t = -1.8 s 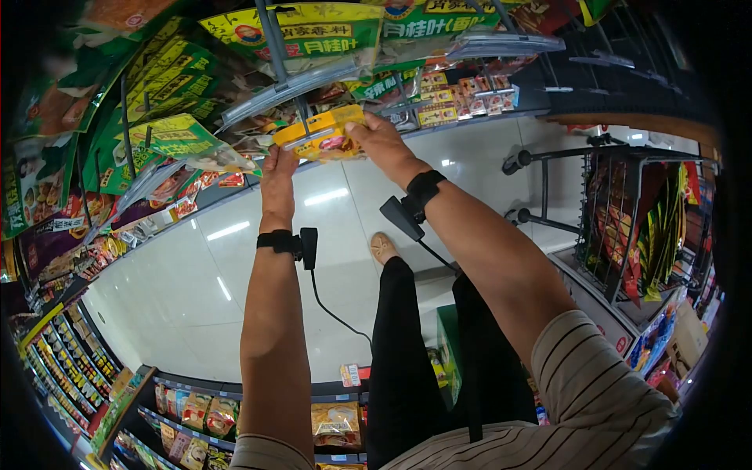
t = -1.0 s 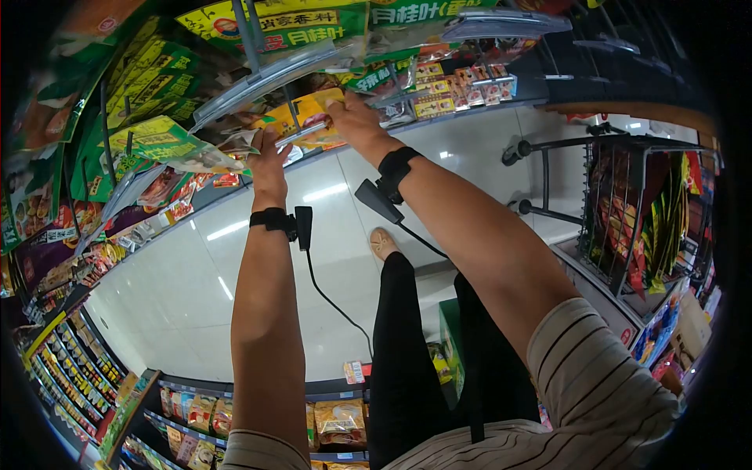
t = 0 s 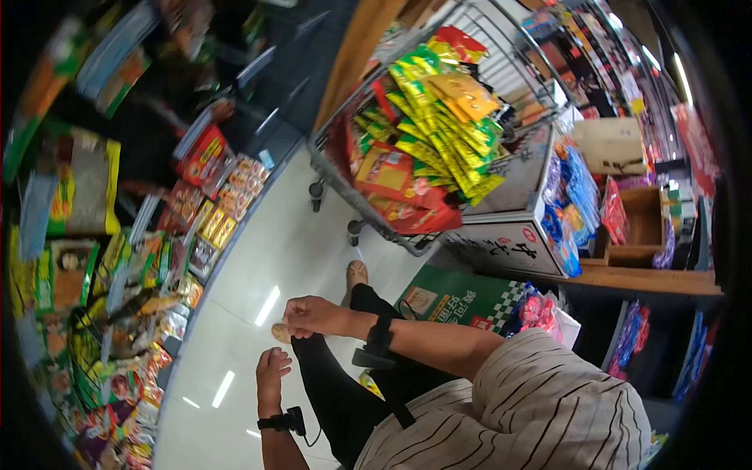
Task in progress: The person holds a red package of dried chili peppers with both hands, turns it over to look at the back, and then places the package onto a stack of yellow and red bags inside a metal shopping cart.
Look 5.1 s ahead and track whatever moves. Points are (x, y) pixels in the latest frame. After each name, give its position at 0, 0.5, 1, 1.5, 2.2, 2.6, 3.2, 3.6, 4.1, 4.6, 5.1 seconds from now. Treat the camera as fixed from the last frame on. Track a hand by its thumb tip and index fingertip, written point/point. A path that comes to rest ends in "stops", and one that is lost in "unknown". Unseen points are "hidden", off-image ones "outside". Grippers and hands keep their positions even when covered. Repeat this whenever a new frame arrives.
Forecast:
yellow seasoning pouch: (468, 95) (468, 95) (469, 90) (504, 124) (213, 378) (156, 410) (151, 402) (154, 403) (107, 425) (165, 423) (172, 422)
left hand: (275, 350)/(280, 351) (320, 313)/(318, 313) (315, 337)/(310, 335) (342, 248)/(329, 229) (175, 440)/(187, 430) outside/(150, 460) outside/(145, 453) outside/(143, 453) outside outside/(160, 448) outside/(163, 454)
right hand: (285, 319)/(289, 324) (470, 149)/(470, 142) (484, 111)/(485, 105) (607, 104)/(603, 103) (275, 440)/(175, 419) (195, 469)/(179, 447) (184, 456)/(166, 434) (191, 463)/(171, 443) outside outside/(200, 452) outside/(219, 462)

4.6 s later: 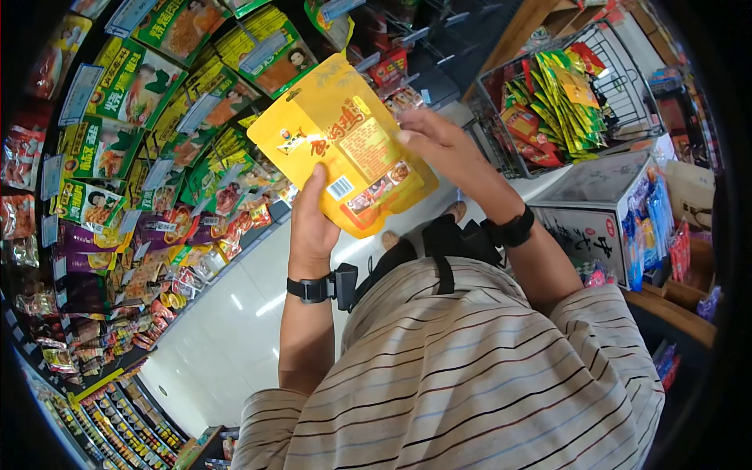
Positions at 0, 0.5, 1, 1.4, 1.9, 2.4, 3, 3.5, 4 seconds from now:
yellow seasoning pouch: (342, 146) (351, 145) (350, 144) (346, 143) (347, 145) (354, 150) (360, 165) (340, 179) (339, 191)
left hand: (315, 166)/(332, 148) (318, 168)/(336, 148) (321, 170)/(336, 151) (318, 169)/(332, 151) (315, 171)/(334, 153) (318, 173)/(339, 158) (361, 181)/(357, 163) (328, 185)/(341, 183) (317, 190)/(330, 191)
right hand: (405, 134)/(399, 127) (407, 147)/(398, 148) (404, 148)/(395, 148) (399, 145)/(389, 145) (395, 146)/(384, 146) (396, 155)/(385, 156) (378, 194)/(375, 181) (358, 202)/(355, 189) (347, 164)/(352, 171)

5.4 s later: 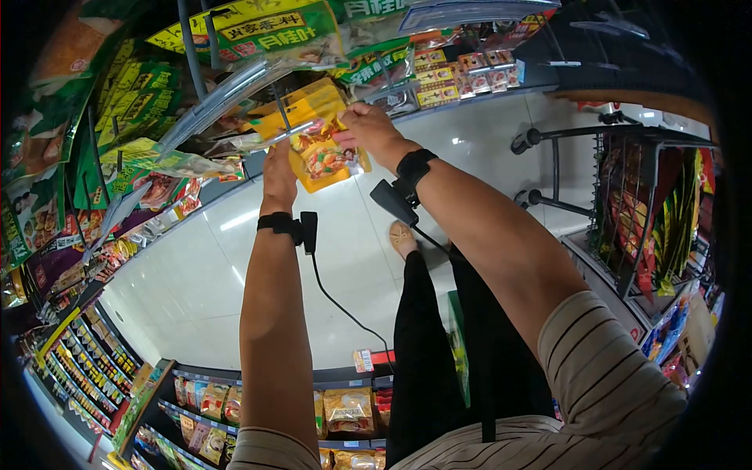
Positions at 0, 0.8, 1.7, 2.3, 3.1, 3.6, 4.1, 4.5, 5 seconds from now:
yellow seasoning pouch: (315, 135) (306, 106) stops
left hand: (283, 136)/(291, 136) (282, 147)/(291, 151) (470, 360)/(453, 337) (617, 372)/(584, 346) (634, 340)/(609, 314) unknown
right hand: (337, 112)/(337, 119) (377, 176)/(374, 166) (699, 304)/(697, 296) (698, 234)/(691, 225) unknown

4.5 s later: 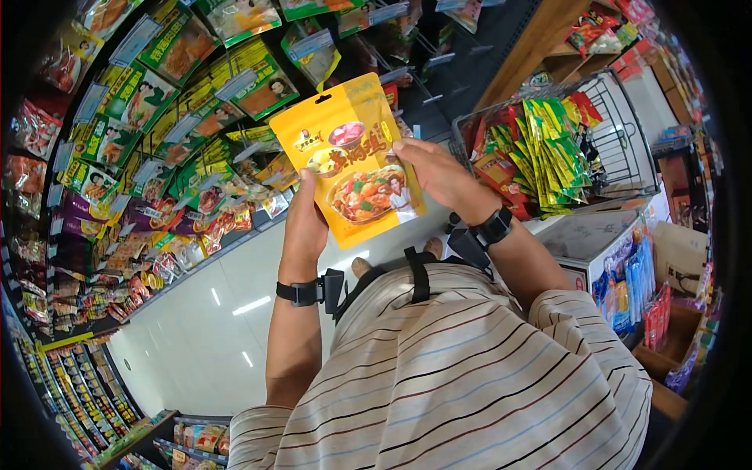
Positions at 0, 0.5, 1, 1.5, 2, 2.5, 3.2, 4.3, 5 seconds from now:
yellow seasoning pouch: (348, 161) (356, 157) (364, 153) (361, 152) (358, 154) (351, 155) (334, 177) (353, 188) (337, 203)
left hand: (303, 169)/(330, 158) (322, 180)/(337, 172) (329, 172)/(344, 165) (325, 176)/(337, 174) (318, 183)/(316, 174) (338, 178)/(331, 161) (306, 185)/(321, 168) (358, 190)/(360, 189) (313, 211)/(307, 209)
right hand: (397, 143)/(381, 148) (404, 139)/(388, 145) (412, 138)/(395, 143) (407, 139)/(391, 144) (403, 143)/(387, 150) (378, 167)/(373, 174) (404, 160)/(395, 156) (371, 195)/(365, 176) (336, 191)/(337, 195)

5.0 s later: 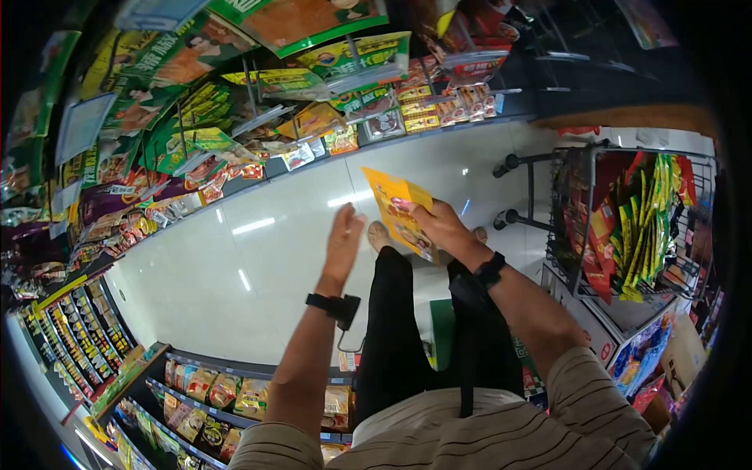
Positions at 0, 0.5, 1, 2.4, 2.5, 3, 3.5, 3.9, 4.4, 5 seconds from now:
yellow seasoning pouch: (403, 214) (347, 152) (322, 145) (304, 127) (302, 125) hidden hidden hidden hidden hidden
left hand: (363, 218)/(351, 205) (276, 151)/(283, 150) (281, 142)/(282, 137) (280, 124)/(283, 116) (279, 121)/(282, 111) (273, 147)/(279, 137) (357, 248)/(358, 247) (484, 269)/(469, 263) (572, 271)/(548, 257) (585, 282)/(556, 263)
right hand: (410, 204)/(405, 204) (348, 149)/(351, 151) (322, 141)/(332, 143) (303, 118)/(301, 117) (303, 119)/(298, 112) (335, 144)/(327, 141) (444, 250)/(434, 253) (601, 282)/(590, 278) (668, 281)/(664, 275) (662, 265)/(656, 266)

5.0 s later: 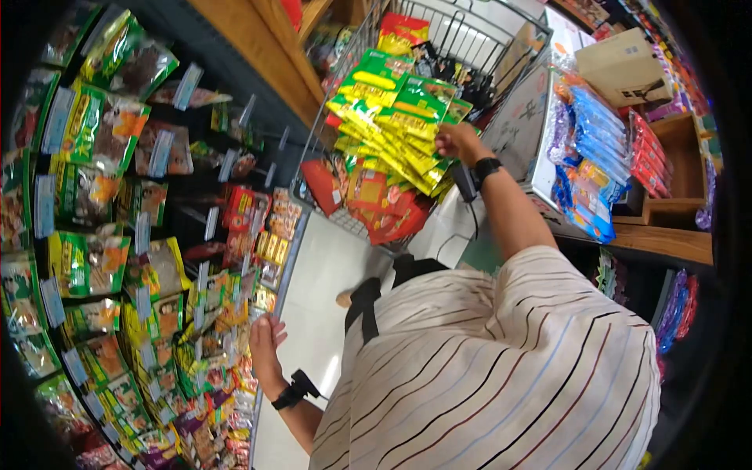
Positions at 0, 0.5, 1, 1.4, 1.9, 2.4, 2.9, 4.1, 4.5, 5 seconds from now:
red dried chili seasoning package: (321, 186) (321, 186) (321, 186) (321, 184) (340, 195) (333, 243) (291, 263) (303, 262) (301, 267) (296, 277)
left hand: (262, 320)/(269, 315) (274, 327)/(281, 321) (274, 344)/(280, 338) (271, 345)/(278, 339) (276, 276)/(276, 264) (289, 272)/(300, 263) (271, 301)/(280, 289) (304, 306)/(311, 295) (306, 314)/(312, 302) (306, 320)/(311, 307)
right hand: (439, 125)/(439, 132) (432, 123)/(436, 128) (311, 198)/(323, 196) (323, 197)/(332, 193) (361, 196)/(340, 179) (363, 227)/(332, 195) (303, 185)/(278, 218) (320, 259)/(310, 254) (318, 264)/(309, 260) (310, 275)/(302, 269)

